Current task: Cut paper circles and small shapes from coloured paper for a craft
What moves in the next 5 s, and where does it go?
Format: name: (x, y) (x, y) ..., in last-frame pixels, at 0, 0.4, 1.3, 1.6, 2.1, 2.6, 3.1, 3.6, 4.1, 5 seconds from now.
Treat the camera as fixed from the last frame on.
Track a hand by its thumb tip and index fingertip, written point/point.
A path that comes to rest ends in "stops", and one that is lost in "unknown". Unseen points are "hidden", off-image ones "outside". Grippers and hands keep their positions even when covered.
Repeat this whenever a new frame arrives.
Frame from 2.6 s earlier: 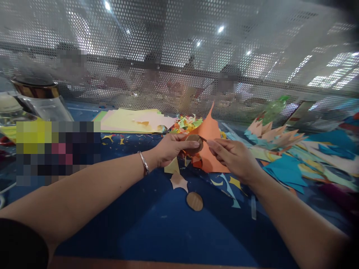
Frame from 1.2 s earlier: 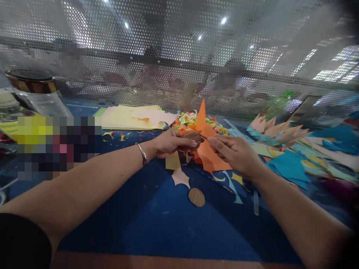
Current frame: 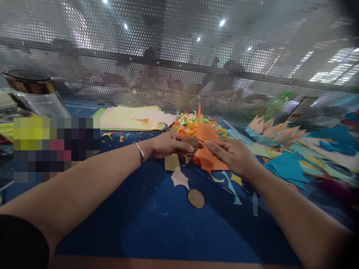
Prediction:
larger brown cardboard disc: (190, 143) (189, 137) (195, 139) (189, 135) (193, 138) (195, 140) (193, 139) (193, 139) (192, 141) (191, 142)
dark-handled scissors: (208, 144) (211, 144) (214, 139) (212, 138) (211, 139) (211, 139) (211, 139) (211, 140) stops
left hand: (215, 154)/(217, 151) (213, 147)/(217, 142) (222, 144)/(221, 145) (213, 136)/(213, 137) (218, 139)/(219, 139) (221, 142)/(221, 142) (219, 142)/(220, 143) (218, 142)/(219, 143) (218, 144)/(220, 145) (219, 147)/(216, 150)
right hand: (223, 144)/(236, 159) (221, 147)/(238, 157) (221, 144)/(224, 145) (229, 136)/(227, 148) (227, 137)/(230, 154) (227, 137)/(232, 153) (227, 139)/(234, 154) (226, 140)/(234, 155) stops

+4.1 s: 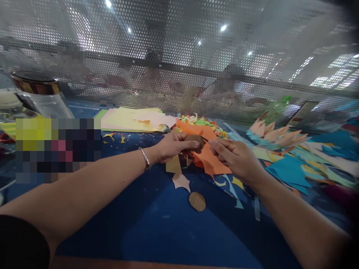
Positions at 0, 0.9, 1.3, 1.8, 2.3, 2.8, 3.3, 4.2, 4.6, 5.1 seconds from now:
larger brown cardboard disc: (194, 143) (192, 143) (193, 143) (194, 146) (193, 147) (194, 150) (193, 152) (191, 155) (195, 174) (175, 197)
dark-handled scissors: (211, 143) (211, 144) (211, 145) (211, 147) (212, 148) (211, 149) (211, 150) (210, 152) (210, 150) (209, 153)
left hand: (220, 147)/(221, 147) (221, 149)/(217, 152) (222, 150)/(213, 155) (220, 154)/(214, 158) (220, 154)/(215, 158) (220, 158)/(213, 162) (219, 162)/(210, 166) (216, 165)/(214, 170) (218, 193)/(214, 184) (195, 215)/(198, 193)
right hand: (228, 143)/(235, 157) (227, 144)/(235, 159) (227, 144)/(235, 158) (225, 146)/(236, 161) (225, 146)/(236, 161) (224, 147)/(236, 162) (223, 149)/(237, 163) (222, 151)/(238, 163) (221, 151)/(239, 162) (218, 155)/(235, 164)

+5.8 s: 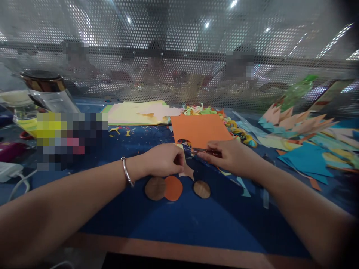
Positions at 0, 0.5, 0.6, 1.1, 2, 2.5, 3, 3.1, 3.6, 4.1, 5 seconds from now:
orange paper sheet: (201, 131) (201, 131) (201, 131) (201, 131) (201, 139) (180, 127) (162, 117) (156, 122) stops
dark-handled scissors: (205, 152) (205, 158) (205, 157) (203, 166) (207, 175) stops
orange paper circle: (173, 188) (173, 188) (173, 188) (173, 188) (173, 188) (173, 188) (173, 188) (173, 188) (173, 188) (174, 192) (185, 143)
pale pink paper circle: (186, 172) (186, 169) (186, 161) hidden hidden hidden (167, 140) (167, 141) (173, 157) (172, 163) (172, 163)
left hand: (197, 170)/(198, 170) (203, 168)/(203, 164) (206, 162)/(204, 155) (203, 149)/(197, 146) (209, 162)/(212, 161) (205, 155)/(206, 154) (199, 142)/(199, 143) (199, 141)/(199, 143) (199, 152)/(204, 145) (194, 145)/(199, 139) (201, 144)/(198, 140)
right hand: (216, 155)/(234, 161) (217, 162)/(230, 166) (218, 163)/(230, 165) (215, 168)/(228, 173) (241, 138)/(248, 143) unknown

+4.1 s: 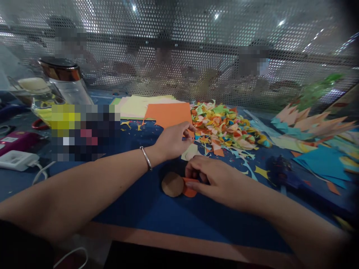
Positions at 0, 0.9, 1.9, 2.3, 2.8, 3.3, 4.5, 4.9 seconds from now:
orange paper circle: (190, 187) (203, 138) (204, 139) (205, 138) (204, 137) (200, 143) (200, 142) (201, 136)
left hand: (209, 141)/(213, 135) (218, 140)/(215, 136) (231, 144)/(228, 146) (230, 143)/(227, 149) (226, 141)/(224, 148) (223, 151)/(214, 151) (217, 146)/(217, 145) (220, 140)/(216, 141)
right hand: (206, 183)/(209, 182) (226, 147)/(228, 141) (229, 142)/(233, 146) (229, 142)/(233, 146) (228, 142)/(232, 146) (225, 146)/(231, 153) (233, 146)/(235, 147) (229, 148)/(225, 145)

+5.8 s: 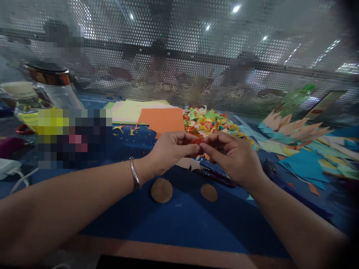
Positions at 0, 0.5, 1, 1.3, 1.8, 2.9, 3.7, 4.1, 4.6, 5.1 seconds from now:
orange paper circle: (197, 141) (198, 143) (196, 146) (194, 148) (197, 147) (189, 176) stops
pale pink paper circle: (183, 162) (183, 162) (183, 162) hidden hidden hidden (187, 157) (192, 151) (196, 147) (196, 145)
left hand: (223, 149)/(219, 146) (221, 149)/(220, 149) (216, 152)/(217, 155) (219, 155)/(214, 158) (222, 156)/(217, 162) (204, 164)/(203, 158) (203, 160)/(206, 156) (213, 150)/(207, 148) (220, 152)/(214, 147) (218, 151)/(214, 147)
right hand: (218, 147)/(221, 149) (218, 147)/(221, 149) (217, 149)/(220, 150) (216, 148)/(221, 150) (219, 146)/(225, 154) (210, 177)/(215, 181) (209, 177)/(214, 176) (214, 157)/(214, 155) (217, 152)/(217, 155) (215, 149)/(220, 150)

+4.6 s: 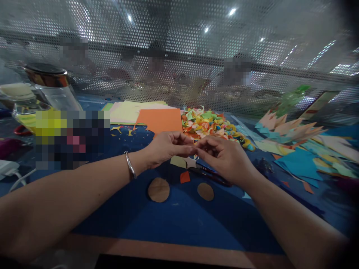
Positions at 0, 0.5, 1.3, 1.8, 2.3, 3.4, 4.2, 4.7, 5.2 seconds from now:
left hand: (216, 152)/(211, 147) (215, 151)/(210, 146) (207, 154)/(206, 155) (207, 158)/(203, 157) (213, 158)/(210, 159) (208, 144)/(210, 147) (213, 143)/(209, 141) (215, 144)/(213, 142) (214, 148)/(214, 142)
right hand: (213, 152)/(214, 155) (212, 149)/(217, 150) (211, 154)/(213, 157) (211, 157)/(217, 161) (216, 159)/(218, 161) (215, 152)/(209, 151) (214, 150)/(213, 150) (215, 147)/(216, 150) (213, 147)/(216, 149)

